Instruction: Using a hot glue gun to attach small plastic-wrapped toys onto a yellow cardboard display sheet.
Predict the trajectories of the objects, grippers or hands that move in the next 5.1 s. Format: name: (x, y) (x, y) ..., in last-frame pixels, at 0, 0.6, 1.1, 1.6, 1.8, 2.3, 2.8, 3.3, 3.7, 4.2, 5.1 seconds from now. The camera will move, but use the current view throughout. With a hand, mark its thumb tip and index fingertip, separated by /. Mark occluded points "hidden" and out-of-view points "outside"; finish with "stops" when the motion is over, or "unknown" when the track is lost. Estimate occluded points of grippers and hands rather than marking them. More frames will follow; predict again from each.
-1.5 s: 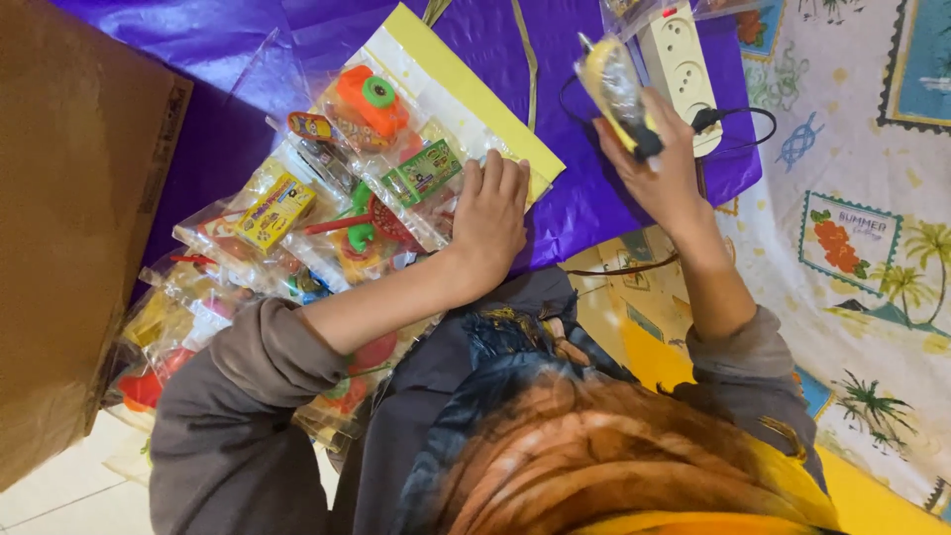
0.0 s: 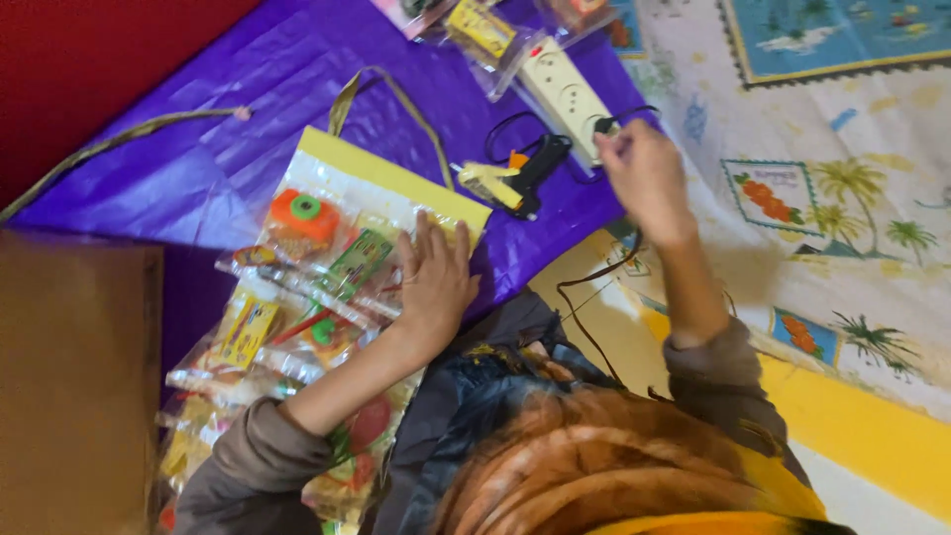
yellow and black hot glue gun: (513, 180) (513, 180) (513, 180) (513, 180) (513, 180) (494, 175) (495, 184) (507, 191) (506, 193) (519, 203) (546, 232)
black power plug: (605, 129) (617, 117) (600, 118) (500, 130) (488, 146) (461, 157) stops
left hand: (480, 280)/(461, 225) (480, 284)/(462, 230) (484, 284)/(458, 229) (480, 282)/(454, 231) (481, 281)/(454, 231) (473, 259)/(457, 235) (481, 247)/(477, 242) (482, 251)/(486, 246) (491, 271)/(486, 245) (467, 291)/(453, 267) (472, 232)/(465, 227)
right hand: (595, 140)/(613, 151) (601, 114)/(610, 141) (590, 116)/(592, 141) (511, 136)/(520, 137) (534, 174)/(533, 174) (535, 178)/(511, 158) (513, 185)/(509, 180) (502, 186)/(510, 189) (496, 193)/(504, 184) (534, 217)/(526, 189) (558, 242)/(551, 236)

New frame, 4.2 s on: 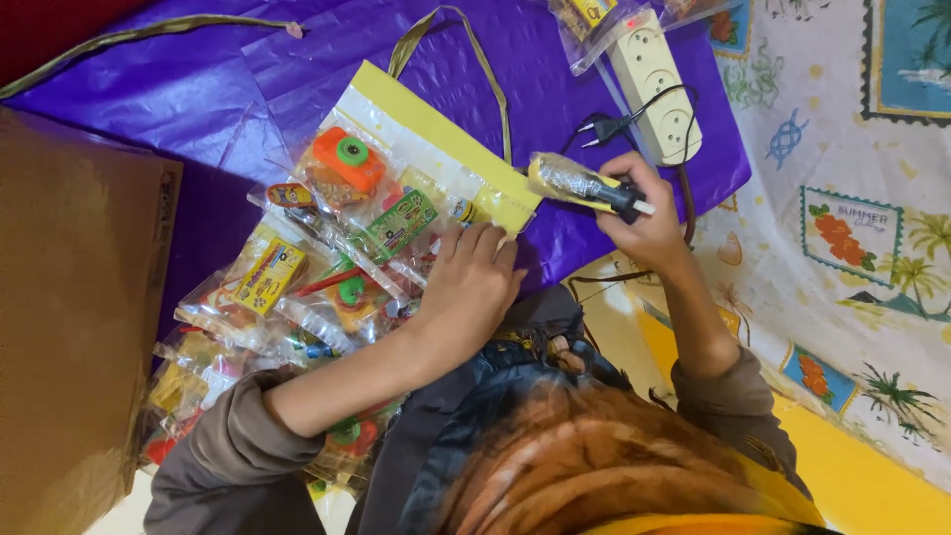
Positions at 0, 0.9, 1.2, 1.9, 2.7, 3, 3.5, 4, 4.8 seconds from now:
yellow and black hot glue gun: (582, 187) (602, 223) (592, 223) (586, 221) (574, 244) (612, 206) (590, 192) (582, 178) (595, 175)
left hand: (520, 273)/(510, 244) (530, 210)/(523, 203) (523, 209)/(520, 204) (518, 212)/(517, 206) (524, 214)/(519, 215) (525, 227)/(533, 216) (527, 237)/(538, 217) (523, 236)/(536, 217) (533, 261)/(531, 248)
right hand: (604, 207)/(605, 175) (620, 238)/(617, 231) (609, 236)/(607, 229) (604, 236)/(602, 225) (607, 232)/(598, 227) (616, 216)/(626, 203) (623, 202)/(616, 171) (637, 196)/(607, 156) (548, 230)/(525, 202)

